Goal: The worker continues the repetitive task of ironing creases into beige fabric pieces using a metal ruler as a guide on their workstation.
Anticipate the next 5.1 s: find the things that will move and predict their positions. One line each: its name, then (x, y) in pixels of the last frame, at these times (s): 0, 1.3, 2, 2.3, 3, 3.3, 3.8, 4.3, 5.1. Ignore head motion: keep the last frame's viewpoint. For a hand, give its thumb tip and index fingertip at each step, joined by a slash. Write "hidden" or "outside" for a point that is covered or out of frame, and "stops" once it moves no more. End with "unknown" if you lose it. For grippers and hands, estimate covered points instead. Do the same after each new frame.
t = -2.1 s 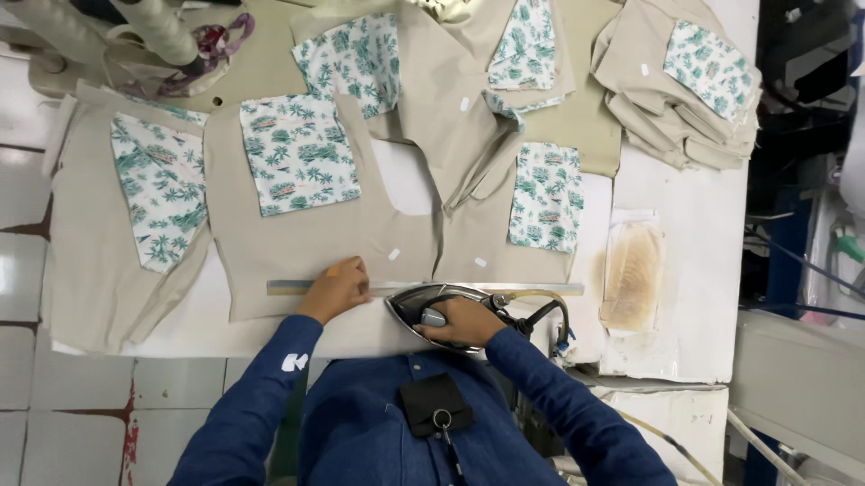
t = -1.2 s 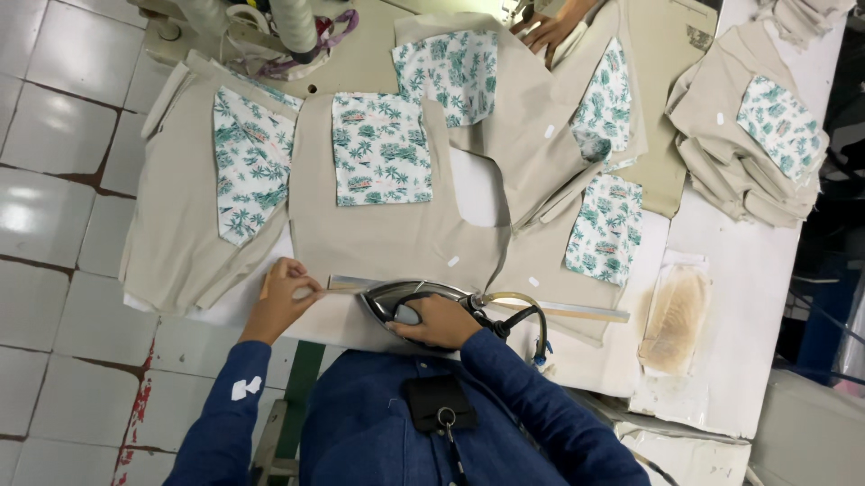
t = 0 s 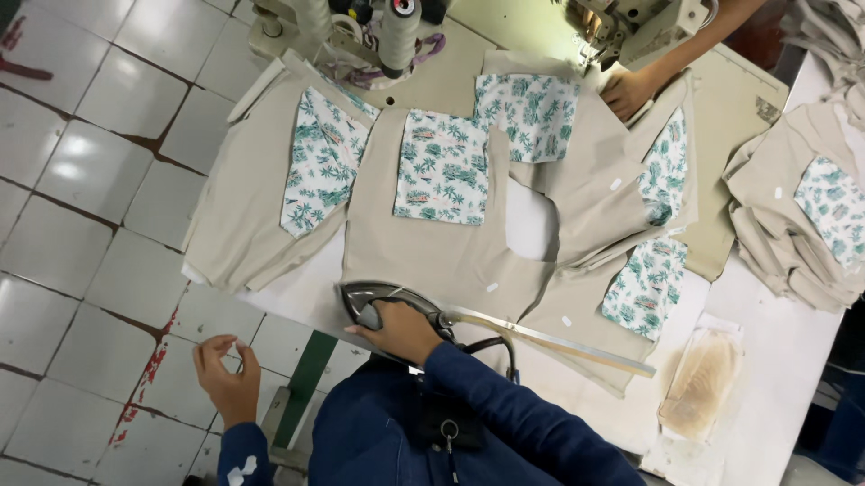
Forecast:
steam iron: (399, 321) (698, 399) (706, 403) stops
long metal ruler: (500, 325) (526, 332) (476, 370) stops
beige shorts piece with floral pockets: (530, 263) (530, 263) (520, 250) (538, 255) (525, 256) (576, 296) (595, 351) (523, 374) (507, 242)
left hand: (240, 354)/(236, 347) (510, 352)/(513, 332) (403, 271)/(405, 258) (343, 242)/(366, 251) (430, 292)/(424, 292) (620, 304)/(603, 310) (611, 228)/(611, 210) (331, 345)/(312, 320) (376, 234)/(363, 227)
right hand: (348, 337)/(369, 321) (725, 370)/(701, 395) (472, 186)/(509, 169) (431, 224)/(408, 207) (472, 306)/(418, 326) (544, 362)/(523, 355) (693, 454)/(703, 440) (737, 476)/(718, 455) (611, 352)/(627, 357)

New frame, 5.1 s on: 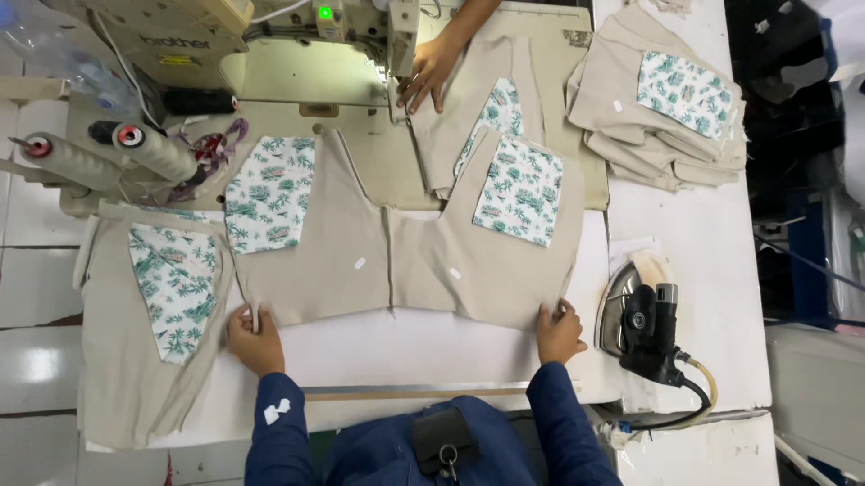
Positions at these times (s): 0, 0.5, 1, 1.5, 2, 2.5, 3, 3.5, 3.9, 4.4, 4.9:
steam iron: (641, 324) (641, 324) (641, 324) (641, 324) (641, 324) (641, 324) (641, 324) (634, 321) (636, 356) (597, 392) (545, 394)
long metal ruler: (426, 390) (426, 390) (426, 390) (422, 386) (400, 362) (410, 357) (403, 357) (413, 360) stops
beige shorts piece with floral pockets: (399, 257) (397, 255) (392, 271) (401, 299) stops
left hand: (263, 310)/(246, 310) (263, 297)/(249, 299) (226, 341)/(221, 350) (409, 413)/(411, 379) (383, 376)/(369, 367) (458, 384)/(455, 371) (540, 374)/(536, 372) (538, 373)/(543, 376) (537, 372)/(541, 376) (510, 374)/(505, 371) (465, 376)/(456, 372)
right hand: (544, 311)/(562, 308) (540, 287)/(551, 284) (584, 310)/(591, 314) (485, 401)/(488, 378) (479, 367)/(475, 357) (551, 368)/(556, 361) (549, 375)/(555, 359) (638, 315)/(665, 297) (637, 332)/(640, 353) (578, 418)/(592, 411) (524, 417)/(532, 407)

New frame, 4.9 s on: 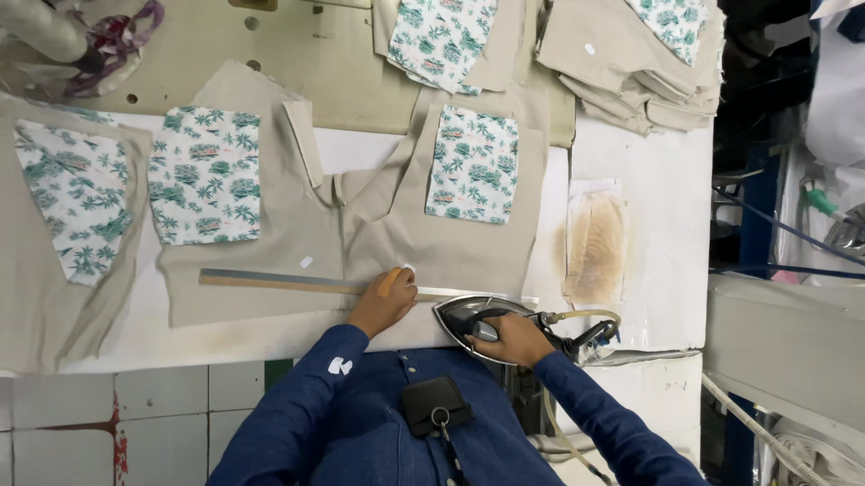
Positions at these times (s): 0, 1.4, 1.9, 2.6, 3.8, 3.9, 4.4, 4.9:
steam iron: (495, 327) (385, 313) (357, 319) (313, 319) (257, 319) (250, 327) (179, 325) (380, 317)
long metal ruler: (365, 288) (360, 288) (363, 287) (354, 291) (316, 291) stops
left hand: (417, 309)/(407, 305) (314, 329)/(304, 304) (292, 313)/(282, 312) (236, 307)/(236, 305) (187, 321)/(177, 323) (186, 322)/(176, 324) (56, 333)/(73, 327) (279, 284)/(281, 271)
right hand: (471, 347)/(481, 339) (346, 343)/(373, 332) (317, 359)/(349, 345) (269, 351)/(304, 337) (204, 357)/(245, 341) (194, 366)/(237, 347) (103, 368)/(159, 353) (334, 336)/(363, 319)

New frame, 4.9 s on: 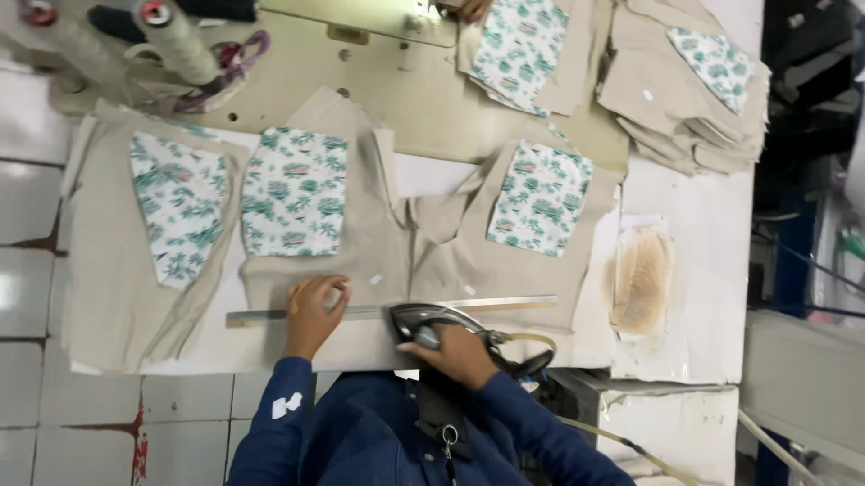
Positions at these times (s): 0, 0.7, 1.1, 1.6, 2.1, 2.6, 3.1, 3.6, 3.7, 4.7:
steam iron: (443, 337) (637, 301) (653, 286) (653, 286) (653, 286) (653, 286) (653, 286) (643, 293) (640, 295) (600, 293)
long metal ruler: (389, 311) (397, 327) (291, 282) stops
beige shorts piece with floral pockets: (412, 250) (412, 250) (415, 246) (422, 225) (412, 145) (390, 245) (404, 259) (414, 247) stops
left hand: (348, 300)/(351, 288) (397, 346)/(404, 330) (323, 167)/(331, 124) (352, 132)/(347, 109) (248, 46)/(234, 19) (402, 321)/(437, 319) (386, 273)/(395, 261) (357, 296)/(357, 285) (356, 299)/(355, 289) (387, 287)/(359, 278)
right hand: (407, 354)/(428, 339) (660, 263)/(671, 290) (539, 188)/(544, 161) (546, 167)/(554, 153) (583, 190)/(569, 150) (455, 366)/(467, 341) (522, 276)/(521, 270) (658, 271)/(667, 286) (647, 278)/(660, 295) (591, 279)/(601, 282)

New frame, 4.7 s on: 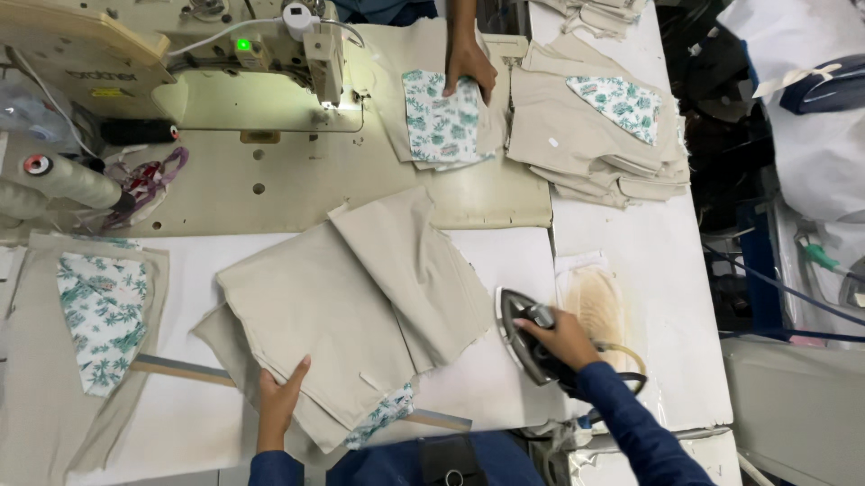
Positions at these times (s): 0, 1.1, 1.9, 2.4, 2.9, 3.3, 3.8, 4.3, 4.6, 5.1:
steam iron: (538, 342) (598, 325) stops
long metal ruler: (216, 375) (216, 375) (216, 375) (216, 375) (295, 410) (145, 482) outside outside outside hidden
beige shorts piece with floral pockets: (345, 317) (313, 336) (472, 483) outside hidden hidden hidden hidden hidden hidden
beige shorts piece with floral pockets: (78, 351) (78, 351) (78, 351) (78, 351) (78, 351) (78, 351) (62, 360) (299, 364) (303, 355) (323, 358)
left hand: (309, 366)/(286, 359) (247, 385)/(233, 367) (308, 329)/(311, 307) (304, 321)/(297, 303) (299, 412)/(280, 384) (279, 447)/(260, 423) (64, 478)/(130, 415) (238, 452)/(228, 429) (192, 442)/(171, 430) (128, 431)/(137, 418)
right hand: (518, 330)/(536, 331) (349, 387)/(386, 348) outside outside (405, 377)/(408, 372) (142, 379)/(126, 379) (98, 361)/(105, 366) (426, 383)/(422, 382) (442, 375)/(466, 364) (547, 390)/(544, 390)

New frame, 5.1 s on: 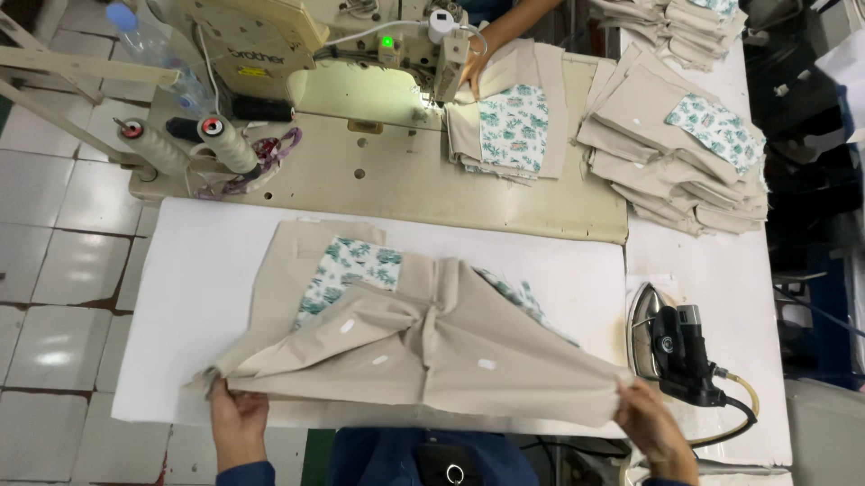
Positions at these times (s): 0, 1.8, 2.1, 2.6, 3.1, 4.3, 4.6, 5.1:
steam iron: (669, 344) (669, 344) (669, 344) (669, 344) (669, 344) (650, 388) (614, 395) (543, 389)
long metal ruler: hidden (365, 402) (415, 401) (484, 354) (429, 345) (434, 352) (429, 351) (439, 351)
beige shorts piece with floral pockets: (406, 335) (425, 286) stops
left hand: (223, 376)/(230, 366) (412, 411)/(404, 409) (456, 408)/(455, 398) (459, 359)/(445, 353) (509, 393)/(512, 377) (546, 373)/(546, 378) (527, 378)/(526, 365) (470, 370)/(460, 368)

